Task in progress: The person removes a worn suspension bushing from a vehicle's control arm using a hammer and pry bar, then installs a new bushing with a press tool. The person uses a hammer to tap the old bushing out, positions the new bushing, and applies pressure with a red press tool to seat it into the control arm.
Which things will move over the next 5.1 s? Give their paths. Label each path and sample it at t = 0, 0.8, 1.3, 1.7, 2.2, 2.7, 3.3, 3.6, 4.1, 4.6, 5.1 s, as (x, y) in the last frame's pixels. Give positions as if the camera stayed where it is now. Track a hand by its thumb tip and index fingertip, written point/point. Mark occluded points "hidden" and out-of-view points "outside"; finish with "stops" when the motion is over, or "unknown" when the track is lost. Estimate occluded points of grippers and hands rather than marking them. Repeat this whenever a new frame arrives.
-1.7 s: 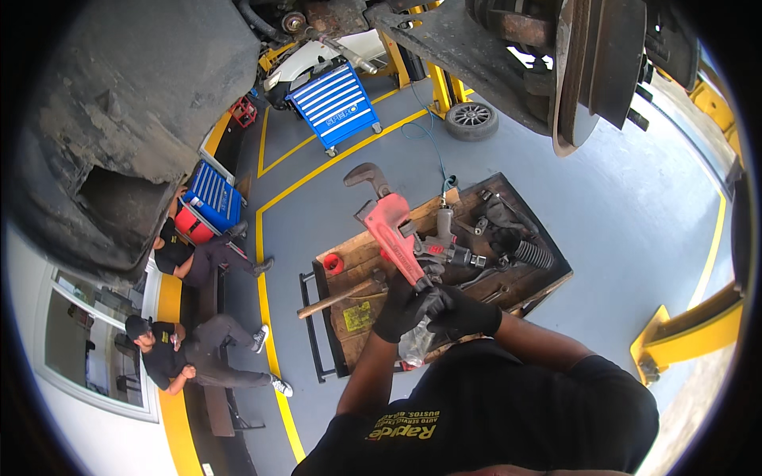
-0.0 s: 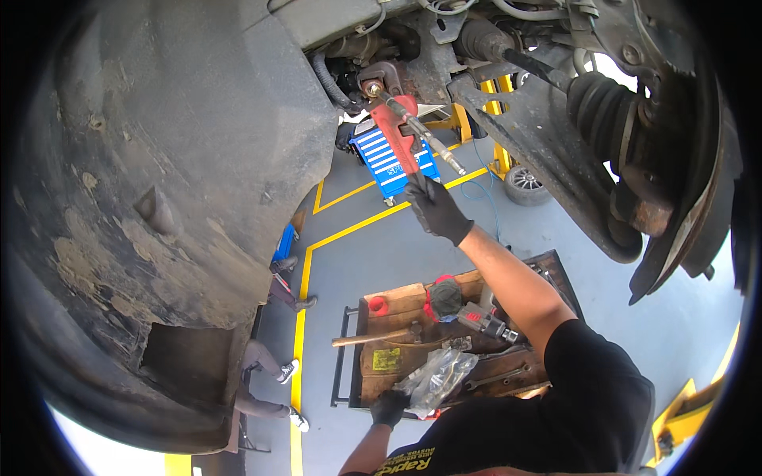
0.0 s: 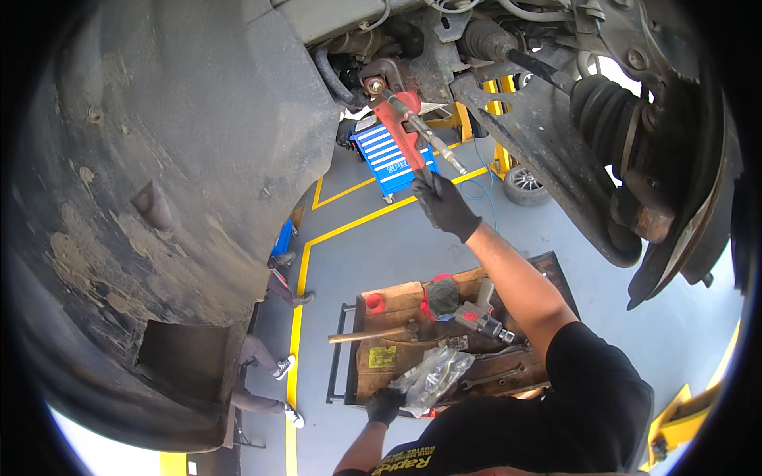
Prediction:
red pipe wrench: (402, 134) (378, 142) (450, 137) (437, 173) (423, 159) (437, 165) (397, 138) (395, 133) (407, 133) (449, 189) (384, 155)
left hand: (403, 395)/(396, 397) (402, 393)/(397, 395) (402, 390)/(395, 394) (405, 322)/(393, 307) (360, 143)/(356, 92) (371, 134)/(357, 91) (386, 134)/(362, 89) (378, 140)/(361, 95) (402, 122)/(362, 88) (378, 133)/(362, 94) (368, 140)/(360, 110)
right hand: (415, 186)/(411, 184) (373, 185)/(370, 208) (454, 188)/(443, 186) (456, 216)/(468, 208) (444, 198)/(449, 180) (443, 206)/(431, 202) (421, 164)/(400, 190) (418, 160)/(405, 194) (418, 160)/(412, 192) (457, 221)/(461, 217) (392, 193)/(400, 184)

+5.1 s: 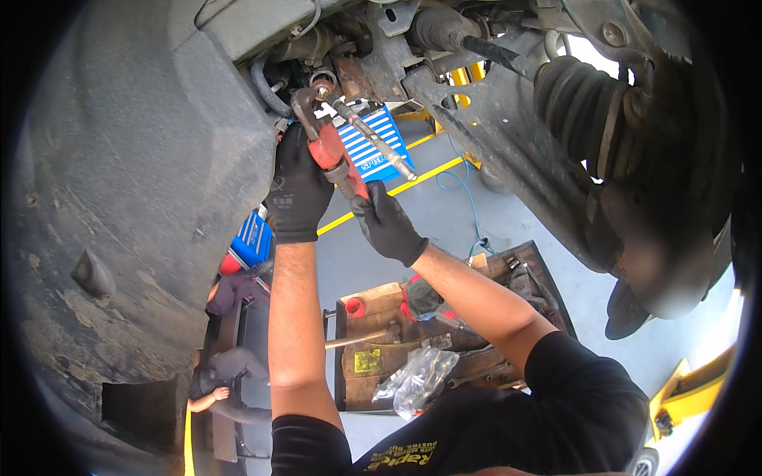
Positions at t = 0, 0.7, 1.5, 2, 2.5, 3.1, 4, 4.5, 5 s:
red pipe wrench: (342, 167) (320, 134) (370, 142) (370, 143) (370, 145) (357, 147) (363, 133) (363, 131) (357, 118)
left hand: (321, 153)/(309, 123) (340, 139)/(314, 131) (358, 131)/(351, 121) (355, 134)/(350, 137) (357, 129)/(349, 139) (348, 137)/(335, 135) (353, 127)/(341, 123) (352, 113)/(339, 111) (349, 109)/(347, 106)
right hand: (353, 205)/(361, 195) (344, 203)/(356, 190) (396, 188)/(401, 174) (395, 185)/(397, 191) (385, 192)/(390, 179) (364, 198)/(365, 200) (382, 182)/(382, 179) (378, 179)/(391, 165) (390, 164)/(396, 146)

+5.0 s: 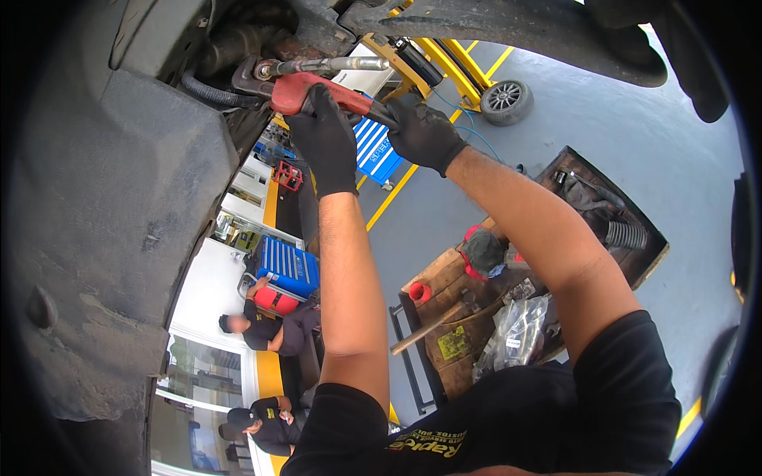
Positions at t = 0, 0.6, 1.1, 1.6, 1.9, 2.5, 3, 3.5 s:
red pipe wrench: (333, 95) (333, 93) (338, 98) (336, 113) (344, 115) (349, 116) (353, 109) (345, 78)
left hand: (318, 87)/(315, 88) (312, 81)/(304, 84) (315, 85)/(305, 74) (325, 63)/(328, 63) (334, 55)/(330, 56) (348, 58)/(341, 58) (354, 56)/(350, 56) (358, 39)/(349, 41)
right hand: (395, 129)/(391, 107) (390, 122)/(390, 107) (382, 129)/(398, 113) (395, 114)/(402, 100) (402, 105)/(410, 88) (429, 106)/(429, 89) (431, 101)/(431, 85) (440, 58)/(436, 44)

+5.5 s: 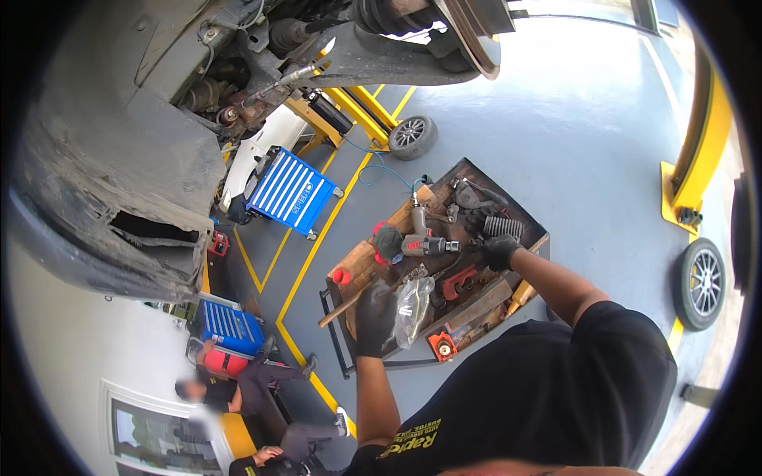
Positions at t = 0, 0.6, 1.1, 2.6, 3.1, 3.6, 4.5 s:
worn metal tie rod with rusty ball joint: (272, 88) (275, 88) (263, 83) (239, 114) (250, 104) (261, 94) hidden
left hand: (391, 293)/(381, 283) (248, 86)/(244, 94) (249, 133)/(268, 124) (429, 328)/(423, 320) (434, 326)/(430, 313) (413, 305)/(404, 307) (411, 304)/(413, 314)
right hand: (489, 266)/(476, 254) (442, 210)/(433, 209) (283, 88)/(289, 51) (241, 148)/(242, 140) (198, 52)/(198, 61) (269, 86)/(273, 95) (165, 80)/(185, 89)

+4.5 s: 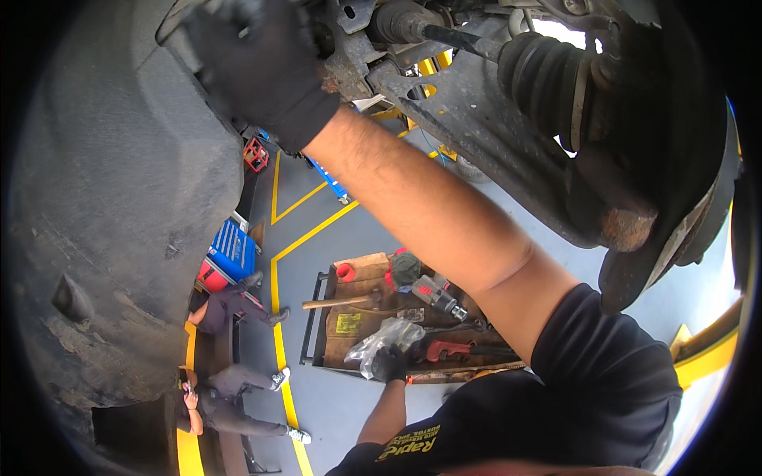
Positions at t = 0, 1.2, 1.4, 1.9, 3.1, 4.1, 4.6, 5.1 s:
worn metal tie rod with rusty ball joint: hidden (312, 86) (267, 101) (288, 92) (327, 89) (274, 111) (253, 67) (302, 75)
right hand: (185, 49)/(216, 66) (315, 35)/(325, 72) (163, 154)/(183, 144) outside/(283, 24) (354, 54)/(363, 88) (184, 187)/(224, 184) (179, 63)/(217, 85) (286, 16)/(301, 52)

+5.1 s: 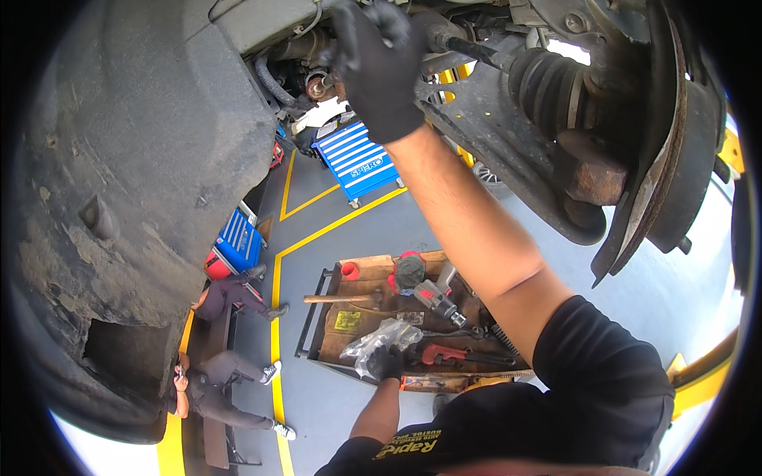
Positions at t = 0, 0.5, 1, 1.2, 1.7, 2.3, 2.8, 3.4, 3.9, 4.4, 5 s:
worn metal tie rod with rusty ball joint: (336, 69) (340, 117) (315, 118) (375, 112) (442, 294) (466, 319) (442, 348) (406, 335) (388, 320) stops
left hand: (393, 347)/(388, 352) (392, 347)/(388, 352) (393, 346)/(389, 352) (393, 347)/(388, 353) (396, 349)/(389, 354) (460, 344)/(467, 336) (410, 368)/(414, 364) outside outside (358, 344)/(352, 340) (358, 343)/(357, 340)
right hand: (331, 14)/(340, 47) (338, 157)/(367, 163) (271, 147)/(306, 152) (381, 103)/(387, 124) (436, 291)/(442, 297) (514, 269)/(524, 291) (460, 350)/(451, 360) (406, 348)/(405, 351) (435, 375)/(437, 370) (444, 378)/(447, 371) (387, 336)/(387, 319)

